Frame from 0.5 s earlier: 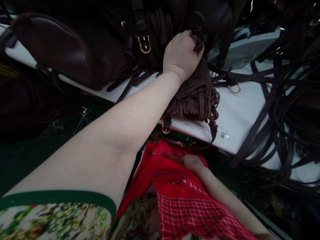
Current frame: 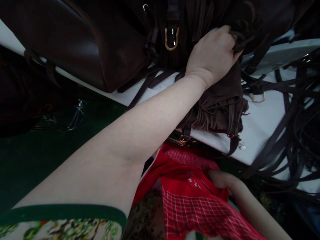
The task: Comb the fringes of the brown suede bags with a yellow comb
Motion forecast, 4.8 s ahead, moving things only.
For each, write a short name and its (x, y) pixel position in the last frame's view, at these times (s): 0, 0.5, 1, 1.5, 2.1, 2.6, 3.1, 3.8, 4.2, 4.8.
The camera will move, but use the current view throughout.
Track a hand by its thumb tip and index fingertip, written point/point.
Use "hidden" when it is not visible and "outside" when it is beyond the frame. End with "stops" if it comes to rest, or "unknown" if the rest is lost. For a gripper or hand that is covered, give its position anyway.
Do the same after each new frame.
yellow wide-tooth comb: hidden hidden (248, 180) (223, 120) (221, 184) (316, 182) (207, 206) (230, 179) (262, 238) (264, 137)
small brown suede fringed bag: hidden hidden (211, 113) (198, 108) (203, 114) (221, 127) (225, 128) (223, 127) (222, 131) (221, 128)

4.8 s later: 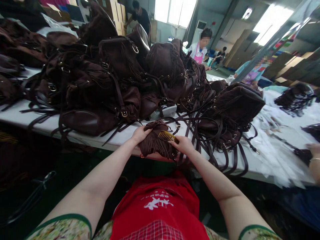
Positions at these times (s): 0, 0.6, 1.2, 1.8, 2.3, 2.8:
yellow wide-tooth comb: (168, 137) (180, 143) (166, 188) (194, 145) (165, 164) (197, 149)
small brown suede fringed bag: (158, 141) (157, 140) (158, 140) (166, 152) (157, 166) (162, 168)
left hand: (152, 129)/(150, 130) (152, 129)/(150, 129) (151, 128)/(150, 129) (153, 159)/(154, 154) (149, 164)/(149, 161) (153, 169)/(155, 163)
right hand: (170, 141)/(176, 144) (181, 149)/(187, 153) (172, 187)/(180, 181) (191, 150)/(190, 145) (175, 175)/(170, 167) (196, 157)/(193, 159)

